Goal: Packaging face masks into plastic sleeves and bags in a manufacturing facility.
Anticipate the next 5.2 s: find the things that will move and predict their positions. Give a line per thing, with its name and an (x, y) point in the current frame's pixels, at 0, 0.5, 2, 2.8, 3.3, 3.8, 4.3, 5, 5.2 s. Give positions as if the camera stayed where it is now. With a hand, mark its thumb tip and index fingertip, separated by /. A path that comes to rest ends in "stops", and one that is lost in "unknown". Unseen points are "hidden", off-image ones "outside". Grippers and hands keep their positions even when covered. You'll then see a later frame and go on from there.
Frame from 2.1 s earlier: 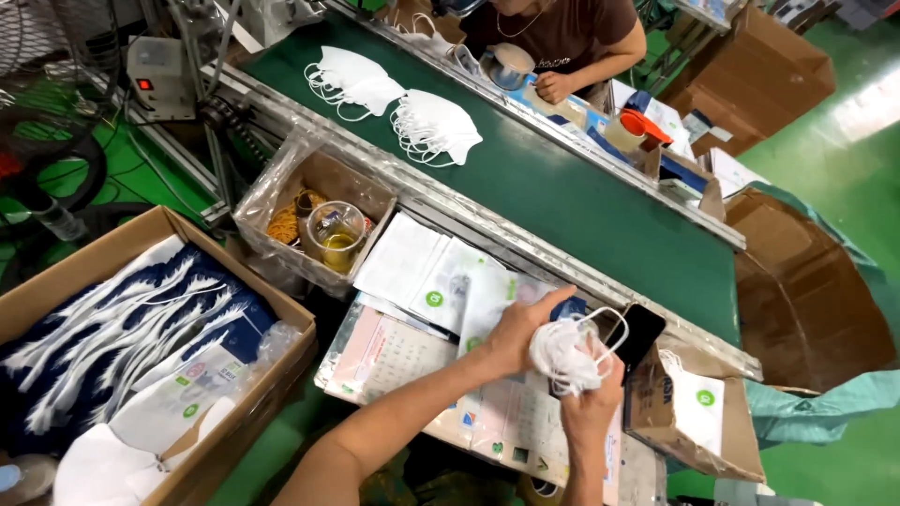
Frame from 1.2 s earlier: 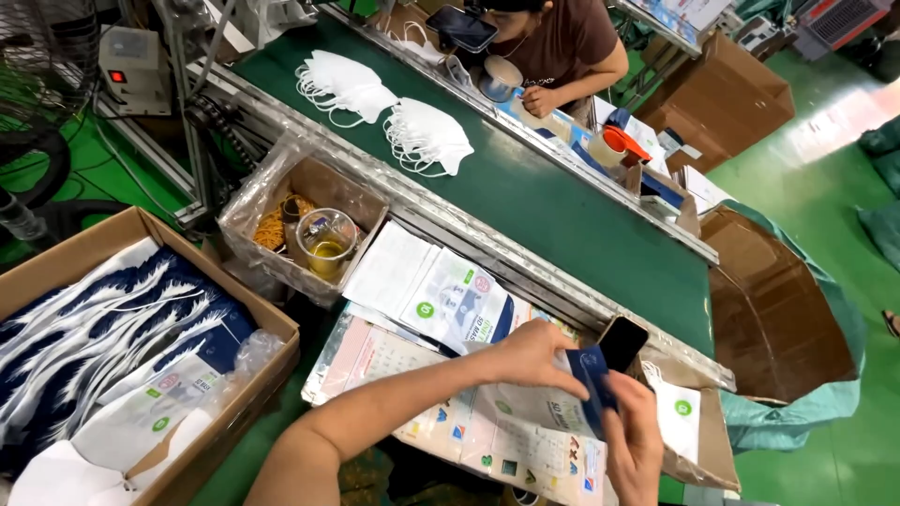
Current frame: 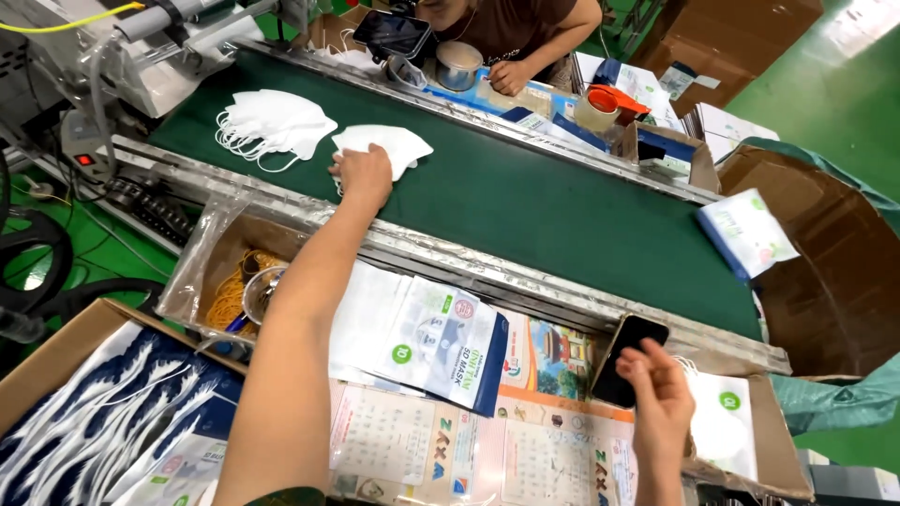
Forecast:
stack of white masks: (385, 149) (572, 396) (539, 477) (575, 444) (549, 437) (574, 439) hidden hidden hidden
white and blue mask pouch: (447, 344) (447, 344) (447, 344) (448, 343) (498, 452) (524, 463) (527, 475) (563, 472) (547, 461)
left hand: (384, 172)/(372, 157) (553, 393)/(560, 365) outside/(537, 480) (492, 368)/(492, 368) (550, 439)/(549, 375) outside/(566, 446) (551, 494)/(548, 449) (580, 479)/(569, 459) (575, 440)/(565, 436)
right hand: (640, 365)/(649, 341) (596, 397)/(594, 352) (521, 485)/(530, 451) (547, 460)/(561, 431) (552, 448)/(568, 418) (582, 465)/(579, 468) (567, 487)/(564, 473) (591, 473)/(600, 477) (585, 456)/(597, 458)

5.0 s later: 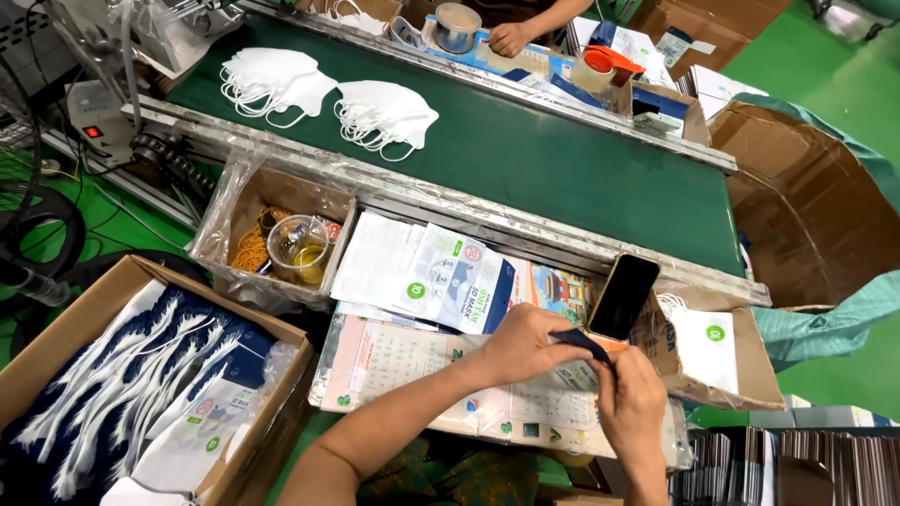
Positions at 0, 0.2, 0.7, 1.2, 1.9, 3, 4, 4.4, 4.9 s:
stack of white masks: (384, 115) (384, 115) (384, 115) (522, 147) (636, 377) (543, 437) (596, 376) (588, 409) hidden
white and blue mask pouch: (570, 360) (555, 352) (741, 179) hidden hidden hidden hidden hidden hidden
white and blue mask pouch: (458, 280) (458, 280) (458, 280) (458, 280) (458, 280) (458, 280) (523, 319) (523, 356) (552, 408)
left hand: (586, 357)/(576, 345) (582, 327)/(571, 329) (456, 144)/(419, 69) (499, 173)/(492, 166) (548, 394)/(547, 352) (521, 441)/(523, 425) (530, 334)/(527, 334) (580, 409)/(587, 351) (554, 363)/(563, 363)
right hand: (593, 362)/(600, 364) (588, 347)/(598, 348) (734, 280)/(717, 271) (644, 320)/(659, 293) (639, 384)/(647, 371) (520, 413)/(555, 355) (554, 379)/(573, 363) (563, 406)/(569, 382) (579, 432)/(579, 427)

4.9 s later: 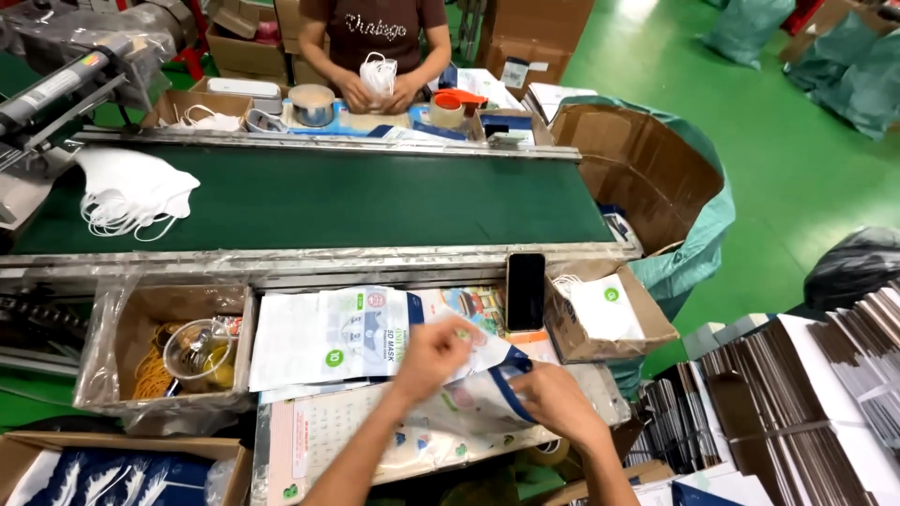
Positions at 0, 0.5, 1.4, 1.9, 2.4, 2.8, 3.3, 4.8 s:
stack of white masks: (134, 191) (134, 191) (134, 191) (234, 179) (447, 279) (582, 337) (531, 385) (557, 396)
white and blue mask pouch: (481, 382) (475, 375) (523, 251) hidden hidden hidden hidden hidden
left hand: (469, 344)/(477, 341) (500, 383)/(498, 358) (411, 266)/(393, 229) (286, 206)/(231, 172) (436, 313)/(439, 288) (453, 360)/(449, 336) (516, 414)/(518, 383) (512, 398)/(521, 390)
right hand: (519, 397)/(518, 393) (511, 391)/(501, 379) (555, 297)/(560, 290) (539, 318)/(540, 300) (493, 313)/(505, 262) (583, 354)/(593, 333) (554, 406)/(610, 357) (540, 411)/(549, 387)

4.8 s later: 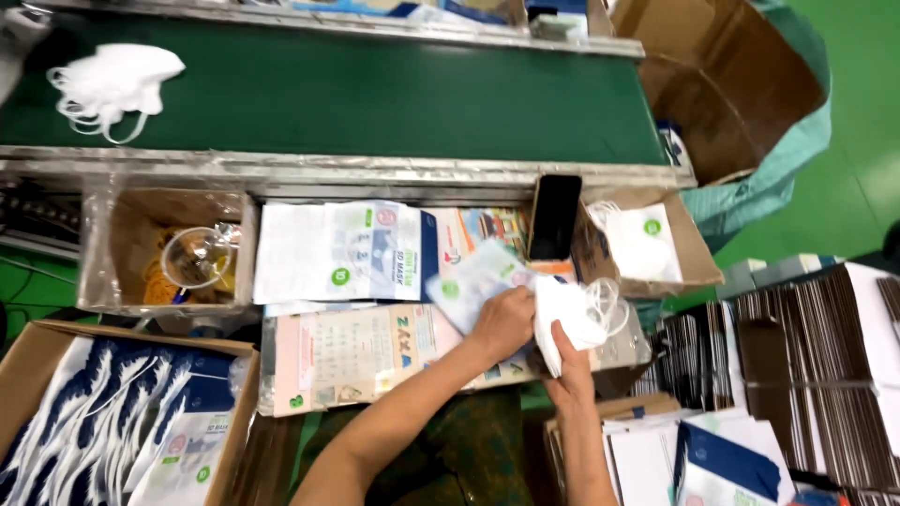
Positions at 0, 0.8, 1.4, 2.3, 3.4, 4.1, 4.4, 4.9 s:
stack of white masks: (574, 318) (513, 305) hidden hidden hidden hidden hidden hidden
stack of white masks: (115, 84) (115, 84) (115, 84) (115, 84) (491, 237) (507, 267) (511, 314) (526, 310)
white and blue mask pouch: (481, 287) (502, 317) (526, 286) (494, 230) hidden hidden hidden hidden
left hand: (525, 312)/(535, 305) (520, 335)/(529, 258) (538, 296)/(540, 278) (511, 220)/(498, 209) (462, 253)/(467, 235) (501, 316)/(496, 293) (501, 346)/(505, 289) (528, 370)/(501, 283)
right hand: (552, 327)/(565, 305) (548, 324)/(545, 316) (546, 298)/(552, 298) (523, 226)/(533, 231) (503, 250)/(501, 214) (514, 303)/(539, 278) (524, 328)/(555, 273) (520, 343)/(533, 299)

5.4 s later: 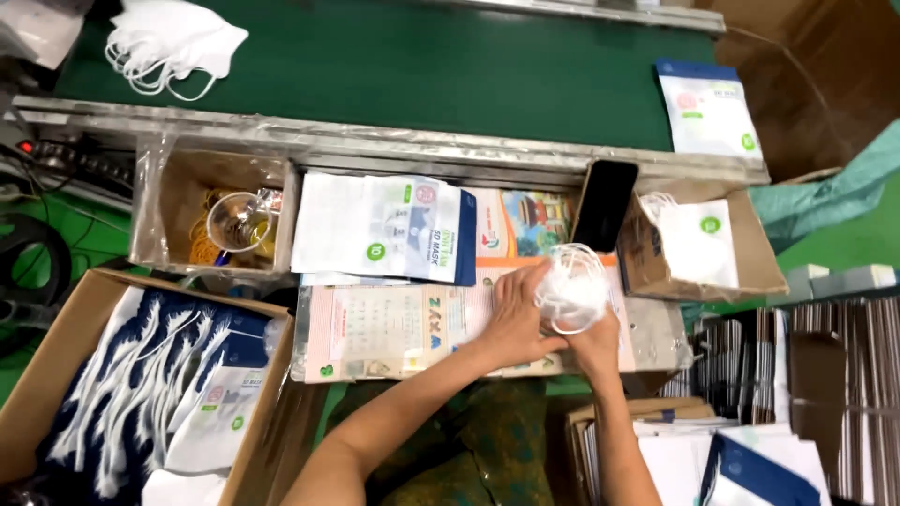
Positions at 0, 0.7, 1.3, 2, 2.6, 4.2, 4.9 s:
stack of white masks: (572, 288) (556, 306) (577, 283) (561, 264) hidden hidden hidden
white and blue mask pouch: (419, 229) (419, 229) (431, 240) (492, 231) (576, 307) (598, 185) hidden
left hand: (562, 349)/(540, 273) (540, 333)/(553, 297) (479, 263)/(477, 261) (514, 246)/(519, 202) (589, 315)/(589, 283) (512, 220)/(509, 181) unknown
right hand: (553, 318)/(567, 293) (540, 324)/(544, 299) (559, 308)/(582, 277) (542, 278)/(549, 257) (578, 312)/(585, 312) (665, 216)/(649, 217) (392, 395)/(389, 378)

